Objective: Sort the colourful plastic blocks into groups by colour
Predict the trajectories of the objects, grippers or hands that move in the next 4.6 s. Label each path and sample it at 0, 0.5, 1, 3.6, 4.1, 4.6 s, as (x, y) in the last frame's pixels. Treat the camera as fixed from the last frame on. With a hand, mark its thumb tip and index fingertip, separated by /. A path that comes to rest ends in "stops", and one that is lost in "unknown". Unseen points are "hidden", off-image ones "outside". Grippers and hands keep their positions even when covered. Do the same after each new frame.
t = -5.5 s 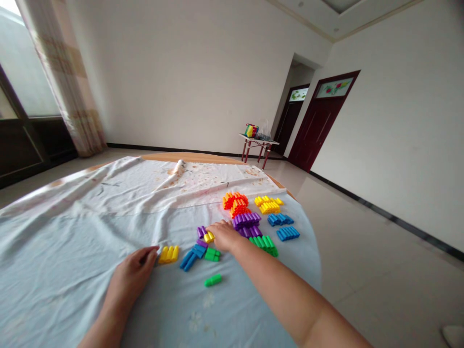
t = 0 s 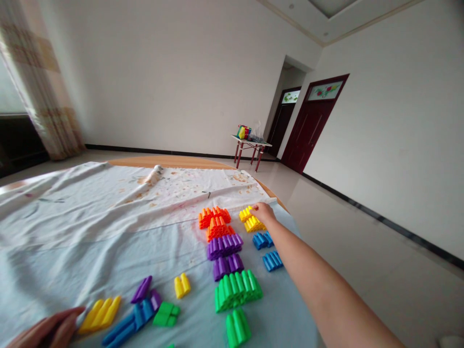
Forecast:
pair of yellow blocks: (182, 285) (182, 285) (182, 285) (257, 216) (258, 217) hidden
right hand: (251, 211)/(252, 210) (254, 208)/(254, 210) (242, 210)/(238, 210) (265, 222)/(255, 212) (262, 225)/(255, 212) (258, 222)/(252, 209)

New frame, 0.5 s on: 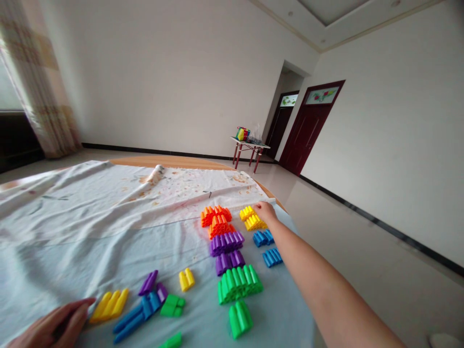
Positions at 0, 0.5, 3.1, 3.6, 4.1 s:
pair of yellow blocks: (186, 279) (186, 279) (258, 215) (258, 215) hidden
right hand: (254, 207)/(254, 210) (243, 209)/(239, 209) (265, 221)/(255, 211) (262, 224)/(255, 211) (258, 220)/(253, 208)

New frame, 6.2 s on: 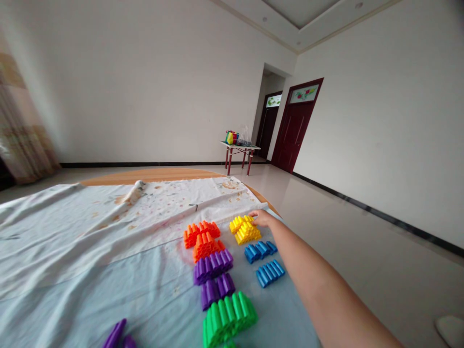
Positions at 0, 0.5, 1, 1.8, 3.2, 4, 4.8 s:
pair of green blocks: outside outside outside outside (259, 343) outside outside
right hand: (253, 225)/(247, 217) (260, 218)/(254, 212) (205, 289)/(192, 286) outside outside/(253, 326) outside/(254, 343) (247, 276)/(231, 268)

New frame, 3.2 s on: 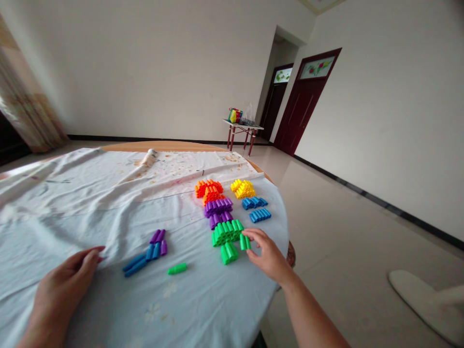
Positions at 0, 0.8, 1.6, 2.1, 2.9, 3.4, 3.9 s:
pair of green blocks: (245, 242) (241, 248) stops
right hand: (251, 251)/(242, 233) (248, 257)/(242, 246) (241, 215)/(229, 210) (242, 218)/(234, 215) (243, 224)/(240, 221) (242, 240)/(239, 230) (242, 240)/(236, 230)

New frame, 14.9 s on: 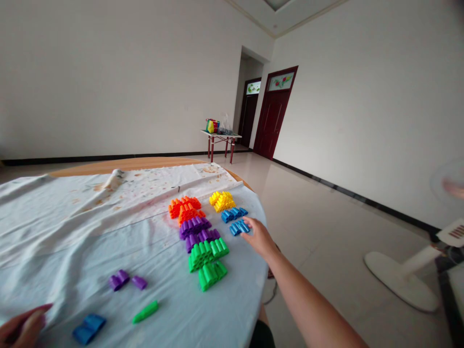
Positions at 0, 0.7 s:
right hand: (242, 234)/(241, 218) (229, 228)/(227, 219)

